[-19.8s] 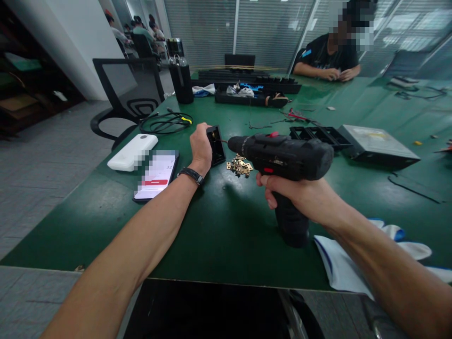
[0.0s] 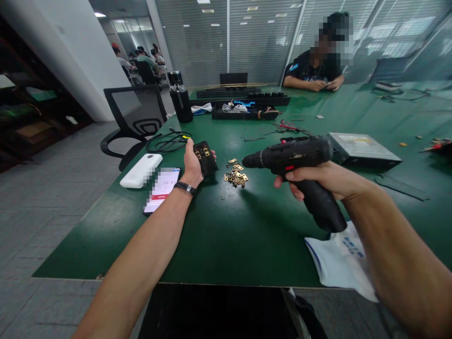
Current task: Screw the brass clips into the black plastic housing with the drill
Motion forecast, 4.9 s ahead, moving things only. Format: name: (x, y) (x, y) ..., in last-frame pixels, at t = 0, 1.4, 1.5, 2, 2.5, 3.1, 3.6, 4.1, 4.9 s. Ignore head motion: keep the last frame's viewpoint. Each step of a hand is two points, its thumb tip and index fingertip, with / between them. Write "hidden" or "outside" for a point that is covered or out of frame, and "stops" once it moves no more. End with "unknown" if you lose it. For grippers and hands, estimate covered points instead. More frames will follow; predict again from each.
black cordless drill: (297, 158) (284, 174) (281, 174) (282, 175) (276, 177) (303, 153) (283, 161) (292, 160) (273, 169)
black plastic housing with brass clips: (205, 159) (211, 159) (211, 159) (213, 159) (213, 159) stops
left hand: (190, 135)/(209, 146) (195, 139)/(212, 145) (198, 139)/(213, 147) (200, 137)/(215, 149) unknown
right hand: (289, 174)/(281, 179) (290, 189)/(279, 190) (286, 188)/(278, 191) (283, 192)/(283, 194) (278, 189)/(279, 191) (293, 172)/(295, 170) (269, 177)/(274, 175) (273, 176)/(274, 170) (264, 183)/(261, 174)

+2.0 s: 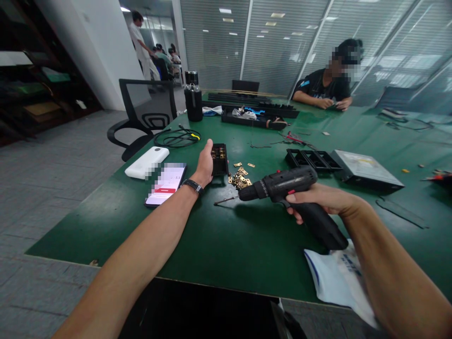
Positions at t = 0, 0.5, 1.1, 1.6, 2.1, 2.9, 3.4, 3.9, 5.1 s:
black cordless drill: (287, 185) (281, 186) (312, 165) (291, 171) (300, 170) (280, 177) (269, 184) (275, 183) (279, 180)
right hand: (287, 201)/(285, 203) (282, 198)/(282, 200) (300, 182)/(301, 180) (275, 184)/(280, 183) (280, 183)/(281, 177) (270, 190)/(267, 181) (266, 195)/(262, 170) (270, 194)/(263, 174) (272, 191)/(268, 187)

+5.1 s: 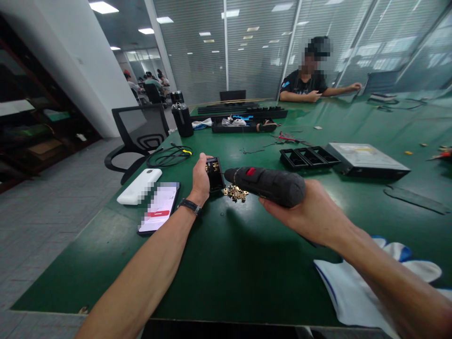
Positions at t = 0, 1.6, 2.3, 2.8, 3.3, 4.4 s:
black cordless drill: (271, 186) (250, 208) (255, 206) (281, 183) (276, 186) (266, 193)
left hand: (202, 153)/(213, 161) (205, 153)/(213, 164) (211, 162)/(214, 165) (215, 165)/(216, 167) (217, 169)/(220, 165) (222, 168)/(226, 165)
right hand: (266, 200)/(262, 196) (266, 217)/(247, 187) (275, 208)/(257, 175) (281, 198)/(270, 172) (278, 197)/(269, 173) (278, 199)/(265, 176)

